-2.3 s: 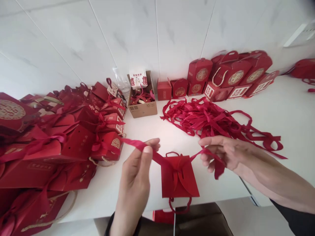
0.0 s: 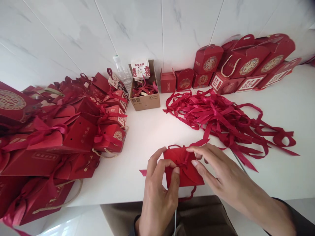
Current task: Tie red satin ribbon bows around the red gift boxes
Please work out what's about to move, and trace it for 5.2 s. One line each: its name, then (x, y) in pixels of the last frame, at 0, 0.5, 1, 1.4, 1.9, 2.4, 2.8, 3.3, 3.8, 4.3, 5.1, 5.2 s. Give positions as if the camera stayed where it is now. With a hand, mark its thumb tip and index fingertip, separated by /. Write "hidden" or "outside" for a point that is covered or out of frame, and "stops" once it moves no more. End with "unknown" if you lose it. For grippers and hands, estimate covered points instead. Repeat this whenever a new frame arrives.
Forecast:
red satin ribbon: (183, 162) (181, 165) (180, 166) (180, 164) (182, 164) (180, 161) (178, 163) (177, 161) (173, 153) (176, 153) (181, 158) (180, 157)
left hand: (173, 167)/(177, 169) (160, 169)/(160, 164) (153, 172)/(153, 193) (157, 163)/(156, 156) (161, 157)/(162, 152) (161, 158)/(160, 167) (155, 160)/(162, 162) (148, 154)/(155, 149) (169, 150)/(172, 147) (169, 152)/(176, 153) (180, 154)/(189, 163) (181, 157)/(188, 169)
right hand: (196, 161)/(188, 154) (201, 159)/(196, 154) (203, 157)/(199, 152) (203, 160)/(198, 158) (200, 158)/(192, 147) (201, 161)/(199, 158) (201, 167)/(202, 172) (203, 160)/(207, 168) (175, 152)/(170, 150) (189, 148)/(182, 143) (183, 159)/(186, 162) (183, 157)/(187, 161)

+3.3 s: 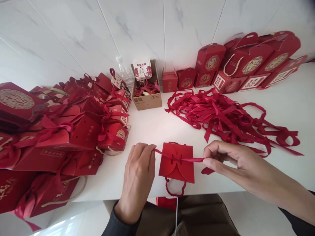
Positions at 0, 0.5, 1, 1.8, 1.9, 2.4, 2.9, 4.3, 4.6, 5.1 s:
red satin ribbon: (178, 159) (174, 151) (178, 151) (182, 156) (182, 155) (179, 156) (179, 152) (178, 154) (176, 156) (179, 154)
left hand: (150, 152)/(157, 147) (171, 148)/(173, 145) (171, 150)/(178, 151) (181, 152)/(190, 160) (182, 154)/(189, 167) (186, 156)/(187, 168) (180, 151)/(184, 169) (179, 157)/(182, 148) (177, 160)/(180, 146) (171, 155)/(178, 155)
right hand: (204, 158)/(208, 166) (176, 150)/(172, 148) (190, 146)/(183, 142) (184, 157)/(187, 160) (185, 154)/(188, 158) (187, 150)/(176, 143) (187, 148)/(186, 152) (188, 150)/(183, 147) (182, 153)/(177, 153) (180, 153)/(182, 161)

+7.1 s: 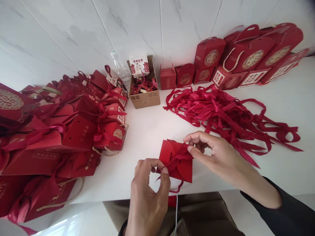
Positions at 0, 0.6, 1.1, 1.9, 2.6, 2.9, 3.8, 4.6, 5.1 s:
small red gift box with cord handles: (176, 162) (175, 162) (175, 162) (175, 164) (176, 164) (175, 164) (174, 164) (178, 166) (182, 168)
left hand: (160, 167)/(164, 174) (165, 168)/(166, 169) (166, 169)/(166, 160) (166, 167)/(168, 158) (162, 177)/(173, 169) (159, 164)/(161, 166) (164, 166)/(169, 179) (167, 168)/(167, 161) (170, 167)/(174, 172)
right hand: (187, 145)/(184, 144) (180, 155)/(177, 152) (181, 154)/(177, 153) (183, 150)/(182, 153) (184, 153)/(180, 156) (182, 153)/(179, 156) (179, 152)/(185, 157) (192, 154)/(187, 148) (182, 141)/(181, 145)

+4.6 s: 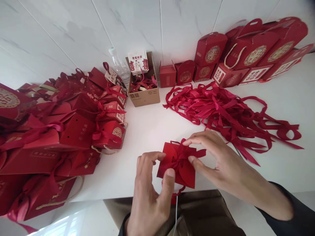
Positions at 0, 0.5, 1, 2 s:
small red gift box with cord handles: (177, 165) (180, 167) (177, 164) (178, 174)
red satin ribbon: (180, 157) (178, 161) (174, 154) (178, 168)
left hand: (166, 167)/(167, 159) (170, 166)/(173, 170) (166, 160)/(170, 166) (168, 167)/(171, 162)
right hand: (192, 153)/(186, 146) (182, 139)/(181, 143) (179, 173)/(172, 174) (192, 158)/(186, 152)

